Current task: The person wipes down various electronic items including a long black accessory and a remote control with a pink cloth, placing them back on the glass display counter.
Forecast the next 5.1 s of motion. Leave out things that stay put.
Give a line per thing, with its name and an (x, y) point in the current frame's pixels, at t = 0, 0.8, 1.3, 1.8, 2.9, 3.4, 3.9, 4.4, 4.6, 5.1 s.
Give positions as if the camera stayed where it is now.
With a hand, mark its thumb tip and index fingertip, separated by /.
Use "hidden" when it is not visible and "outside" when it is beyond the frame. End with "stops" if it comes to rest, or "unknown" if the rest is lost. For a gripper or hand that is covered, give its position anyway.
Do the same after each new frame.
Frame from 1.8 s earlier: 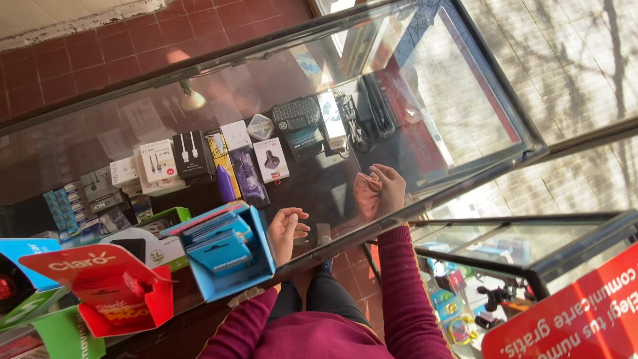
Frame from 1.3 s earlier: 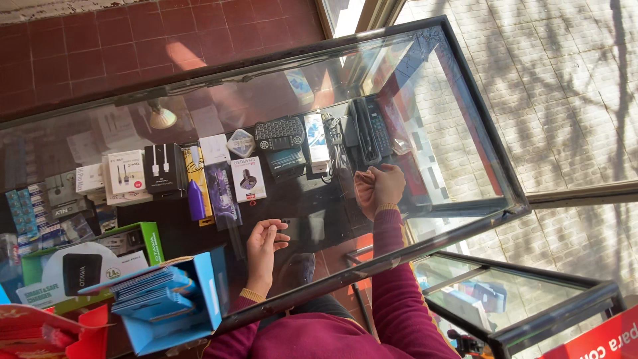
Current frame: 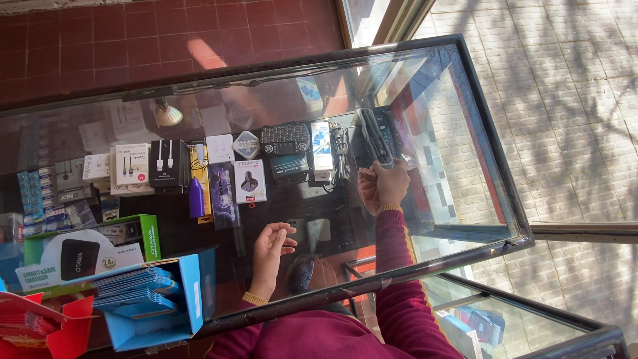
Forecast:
pink cloth: (368, 189) (372, 179) (351, 223) (321, 255) outside outside outside outside outside outside
black selfie stick: (377, 138) (381, 138) (358, 178) (327, 210) (270, 336) outside outside outside outside outside
clear plastic package: (377, 140) (381, 140) (358, 178) (327, 210) (268, 335) outside outside outside outside outside
left hand: (282, 229)/(288, 226) (278, 239)/(281, 235) (296, 240)/(299, 232) (271, 269)/(280, 261) (258, 347)/(280, 346) outside outside outside outside outside
right hand: (377, 163)/(395, 160) (384, 154)/(401, 148) (367, 205)/(382, 202) (335, 241)/(351, 240) outside outside outside outside outside outside

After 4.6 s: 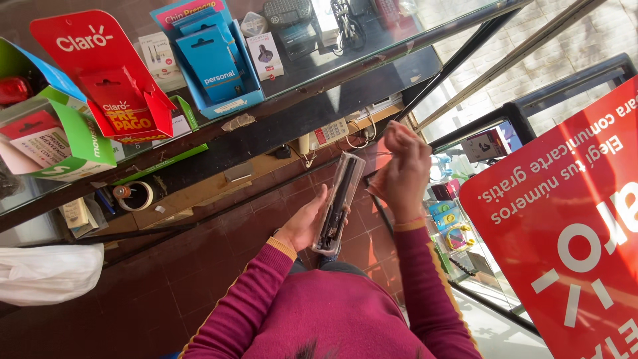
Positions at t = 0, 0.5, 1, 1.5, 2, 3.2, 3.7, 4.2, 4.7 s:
pink cloth: (387, 170) (372, 182) (399, 192) (352, 216) (353, 218) (358, 215) (363, 207) (362, 216) (360, 220)
black selfie stick: (339, 203) (335, 208) (338, 210) (335, 199) (327, 189) (331, 180) (332, 175) (322, 180) (318, 190)
clear plastic package: (339, 203) (335, 208) (338, 210) (335, 199) (327, 189) (331, 182) (332, 175) (322, 180) (318, 190)
left hand: (326, 186)/(344, 187) (337, 229)/(348, 197) (335, 233)/(348, 199) (333, 223)/(343, 187) (329, 212)/(334, 178) (344, 204)/(337, 166) (330, 197)/(327, 166) (339, 201)/(322, 163) (300, 177)/(326, 186)
right hand: (399, 155)/(399, 139) (361, 179)/(349, 185) (401, 174)/(391, 163) (352, 214)/(335, 205) (352, 207)/(335, 191) (345, 173)/(344, 166) (358, 169)/(356, 161) (344, 187)/(343, 177) (344, 185)/(344, 177)

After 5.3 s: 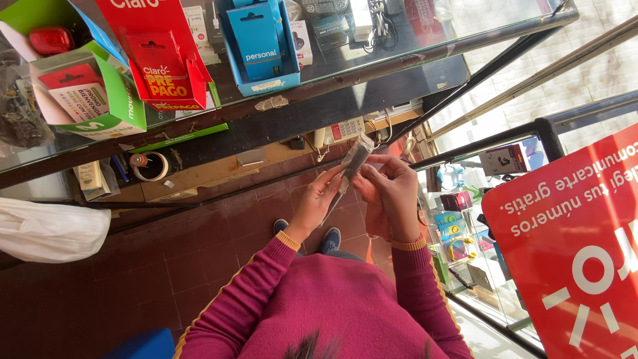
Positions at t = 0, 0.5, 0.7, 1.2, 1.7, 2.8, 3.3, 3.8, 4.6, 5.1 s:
pink cloth: (374, 209) (376, 203) (390, 203) (386, 203) (363, 207) (330, 191) (342, 194) (418, 221) (401, 212) (342, 212)
black selfie stick: (350, 172) (351, 167) (351, 171) (346, 164) (340, 164) (330, 163) (335, 175) (423, 165) (409, 117) (331, 118)
clear plastic package: (348, 175) (348, 173) (352, 172) (345, 167) (339, 170) (323, 154) (317, 168) (315, 79) outside outside
left hand: (341, 176)/(349, 160) (339, 178)/(350, 162) (337, 185)/(346, 166) (331, 180)/(335, 159) (333, 169)/(339, 155) (312, 153)/(319, 170) (307, 147)/(312, 142) (280, 50)/(282, 38) (378, 114)/(386, 67) (316, 107)/(335, 90)
right hand: (361, 167)/(365, 155) (369, 164)/(372, 150) (377, 163)/(380, 149) (369, 170)/(369, 163) (345, 169)/(348, 160) (327, 174)/(335, 156) (333, 177)/(342, 168) (460, 186)/(437, 199) (438, 154)/(410, 155) (347, 166)/(342, 157)

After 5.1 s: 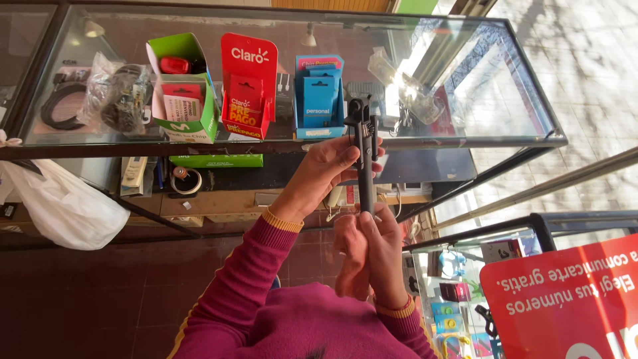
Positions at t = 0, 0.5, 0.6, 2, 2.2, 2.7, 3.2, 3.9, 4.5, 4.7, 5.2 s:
pink cloth: (352, 254) (360, 275) (361, 275) (370, 286) (381, 291) (367, 286) (361, 278) (407, 226) (397, 235) (396, 223) (378, 219)
black selfie stick: (364, 168) (361, 177) (361, 178) (361, 186) (350, 172) (362, 186) (368, 193) (371, 209) (359, 224) (358, 231) (333, 234)
left hand: (360, 150)/(374, 144) (360, 184)/(353, 155) (361, 187)/(353, 157) (362, 186)/(357, 172) (343, 173)/(344, 162) (359, 188)/(357, 173) (368, 200)/(371, 175) (377, 234)/(364, 203) (357, 247)/(352, 214) (357, 256)/(351, 222) (326, 260)/(328, 225)
right hand: (365, 214)/(362, 207) (355, 205)/(338, 215) (356, 211)/(340, 221) (385, 245)/(352, 239) (406, 234)/(355, 236) (373, 240)/(360, 242) (374, 236)/(364, 240) (413, 211)/(427, 211) (404, 222)/(404, 223) (387, 214)/(386, 211) (362, 206)/(366, 211)

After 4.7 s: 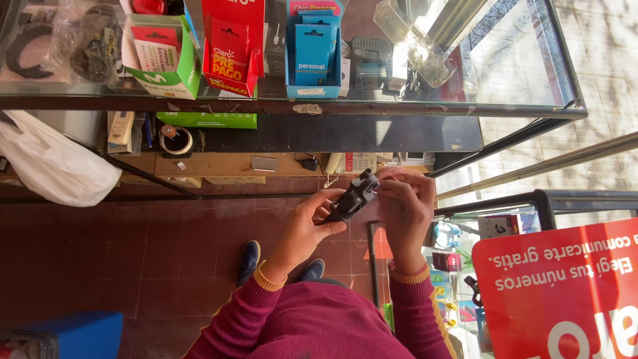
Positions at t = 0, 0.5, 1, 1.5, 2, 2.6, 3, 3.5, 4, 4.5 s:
pink cloth: (391, 194) (372, 190) (370, 185) (322, 234) (353, 233) (337, 274) (339, 265) (341, 269) (329, 238) (311, 239)
black selfie stick: (351, 200) (325, 203) (307, 197) (294, 199) (296, 216) (291, 258) (295, 246) (298, 236) (298, 227) (289, 222)
left hand: (348, 227)/(345, 192) (316, 229)/(320, 194) (296, 209)/(307, 185) (283, 204)/(302, 189) (279, 217)/(297, 207) (281, 251)/(298, 247) (276, 243)/(293, 232) (286, 248)/(297, 227) (286, 245)/(293, 223) (273, 232)/(281, 218)
right hand: (383, 184)/(382, 181) (356, 176)/(359, 181) (359, 173)/(353, 172) (331, 209)/(330, 198) (348, 223)/(343, 221) (336, 257)/(318, 260) (353, 244)/(346, 242) (346, 242)/(351, 241) (325, 225)/(320, 220) (316, 221)/(315, 220)

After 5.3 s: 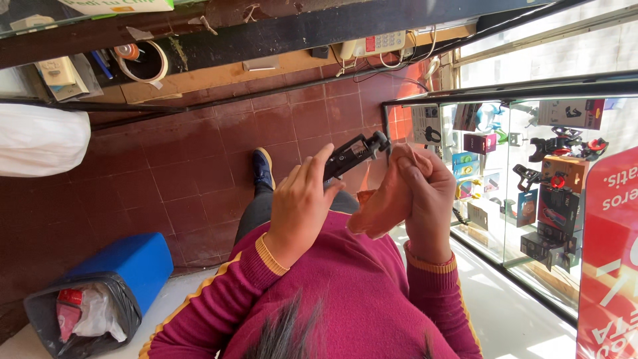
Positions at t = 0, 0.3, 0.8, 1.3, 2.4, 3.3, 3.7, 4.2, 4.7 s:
pink cloth: (389, 194) (380, 198) (380, 187) (394, 192) (418, 187) (392, 189) (399, 170) (383, 194) (401, 183)
black selfie stick: (343, 160) (342, 157) (343, 164) (346, 169) (356, 170) (369, 160) (358, 162) (367, 164) (377, 168)
left hand: (342, 185)/(330, 146) (342, 180)/(334, 145) (341, 182)/(341, 154) (343, 186)/(343, 155) (356, 192)/(351, 160) (357, 188)/(355, 156) (350, 186)/(345, 154) (349, 185)/(354, 160) (368, 194)/(364, 158)
right hand: (403, 161)/(400, 160) (391, 156)/(391, 154) (385, 145)/(393, 145) (384, 154)/(393, 148) (413, 159)/(429, 165) (399, 155)/(395, 150) (392, 154)/(388, 149) (395, 156)/(392, 147) (400, 165)/(411, 153)

